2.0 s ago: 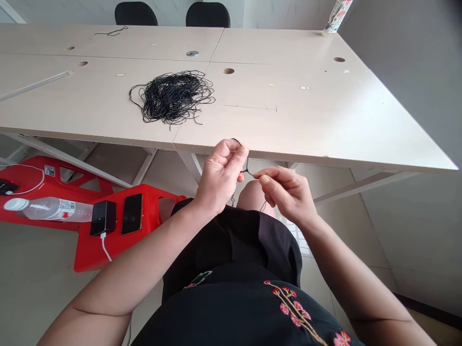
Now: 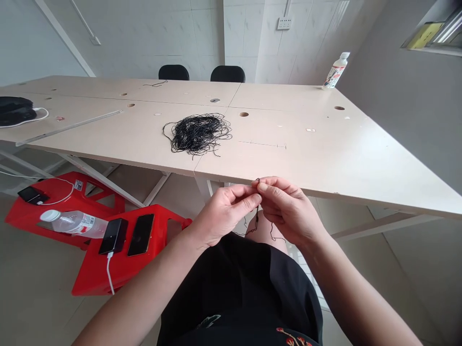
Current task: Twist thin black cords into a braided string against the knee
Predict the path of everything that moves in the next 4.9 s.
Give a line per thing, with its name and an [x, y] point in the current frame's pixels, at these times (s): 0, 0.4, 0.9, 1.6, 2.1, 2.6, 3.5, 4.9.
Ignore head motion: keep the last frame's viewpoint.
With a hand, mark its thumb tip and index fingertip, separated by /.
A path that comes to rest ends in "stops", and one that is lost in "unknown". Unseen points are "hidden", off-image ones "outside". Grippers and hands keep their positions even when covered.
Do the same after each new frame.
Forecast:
thin black braided cord: [258, 200] [247, 197] [247, 190] [251, 197] [259, 200] [258, 199] [255, 202] [250, 201]
left hand: [265, 197]/[271, 195] [253, 181]/[255, 186] [247, 177]/[246, 180] [255, 187]/[257, 191] [253, 210]/[251, 211] [246, 205]/[246, 202] [242, 206]/[242, 206] [237, 204]/[235, 211]
right hand: [261, 184]/[258, 189] [263, 187]/[262, 198] [262, 190]/[264, 199] [264, 191]/[259, 198] [285, 185]/[281, 192] [282, 187]/[280, 195] [277, 187]/[275, 194] [273, 188]/[272, 197]

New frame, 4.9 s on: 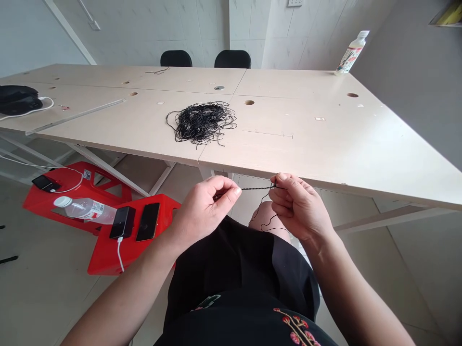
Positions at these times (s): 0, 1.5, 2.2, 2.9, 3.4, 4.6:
thin black braided cord: [254, 188] [255, 191] [252, 190] [246, 176] [240, 176] [246, 130]
left hand: [242, 190]/[239, 198] [238, 192]/[236, 204] [236, 189]/[234, 201] [232, 172]/[231, 187] [233, 167]/[233, 182] [236, 129]/[236, 132]
right hand: [278, 175]/[277, 184] [277, 175]/[275, 185] [272, 175]/[273, 185] [268, 169]/[261, 180] [251, 186]/[241, 175] [258, 131]/[256, 136]

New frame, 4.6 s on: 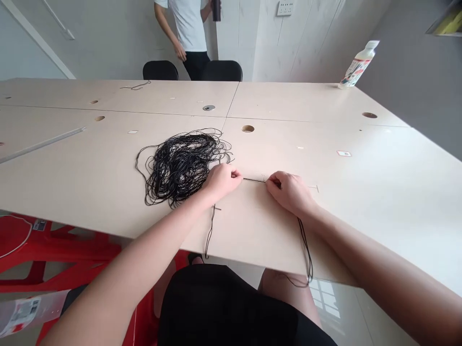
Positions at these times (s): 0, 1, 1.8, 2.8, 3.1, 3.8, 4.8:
thin black braided cord: [254, 180] [253, 179] [271, 187] [359, 180] [326, 143] [318, 144] [317, 145]
left hand: [241, 179]/[240, 182] [238, 179]/[239, 180] [251, 187]/[247, 193] [334, 172]/[329, 168] [309, 140]/[306, 140] [304, 141]/[303, 139] [303, 143]/[304, 139]
right hand: [272, 182]/[270, 188] [272, 184]/[270, 186] [300, 187]/[295, 196] [397, 184]/[388, 192] [346, 146]/[344, 155] [334, 149]/[333, 158] [333, 149]/[331, 159]

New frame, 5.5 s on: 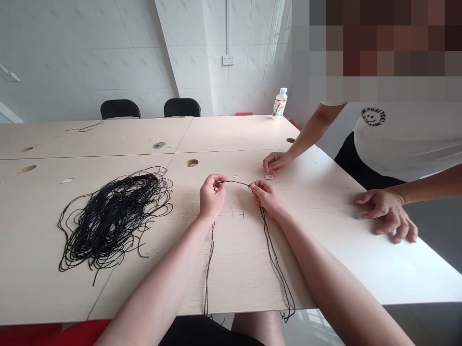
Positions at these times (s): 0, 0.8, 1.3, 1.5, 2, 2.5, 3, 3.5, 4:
thin black braided cord: [238, 183] [229, 214] outside outside outside outside outside hidden outside
left hand: [226, 183]/[225, 179] [222, 237]/[230, 220] outside unknown
right hand: [249, 185]/[253, 190] [232, 217]/[237, 222] outside outside outside unknown

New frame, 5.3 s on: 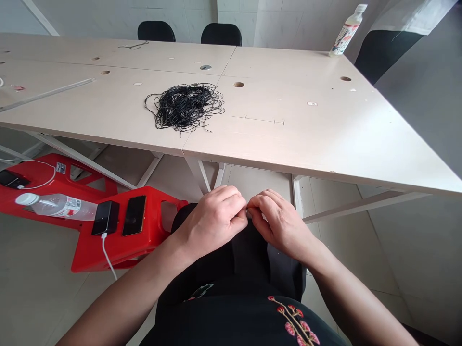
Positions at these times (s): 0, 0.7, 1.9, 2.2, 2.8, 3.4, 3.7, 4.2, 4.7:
thin black braided cord: [247, 211] [250, 212] [252, 199] [253, 198] [248, 190] [271, 200] [247, 185] [248, 198] [258, 199]
left hand: [239, 206]/[244, 217] [243, 212]/[244, 218] [241, 201]/[241, 208] [243, 198]/[244, 204] [233, 177]/[230, 179] [246, 207]/[252, 205] [223, 187]/[232, 187] [242, 201]/[252, 201] [252, 202]/[257, 199]
right hand: [253, 209]/[250, 214] [251, 212]/[251, 210] [273, 199]/[271, 201] [258, 205]/[258, 188] [279, 194]/[276, 193] [452, 185]/[435, 194] unknown

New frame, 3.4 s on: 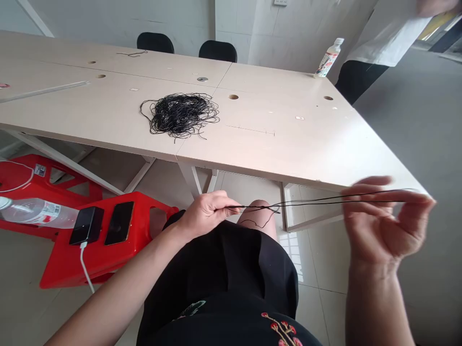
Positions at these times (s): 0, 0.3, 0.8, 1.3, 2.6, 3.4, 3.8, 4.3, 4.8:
thin black braided cord: [263, 207] [240, 192] [241, 204] [251, 205] [262, 201] [262, 196] [268, 211] [265, 209] [262, 204]
left hand: [239, 213]/[245, 211] [217, 193]/[226, 193] [235, 206]/[245, 207] [245, 208]/[250, 205] [256, 202]/[254, 207] [257, 192]/[257, 195] [266, 208]/[270, 197] [256, 212]/[266, 210] [256, 205]/[260, 206]

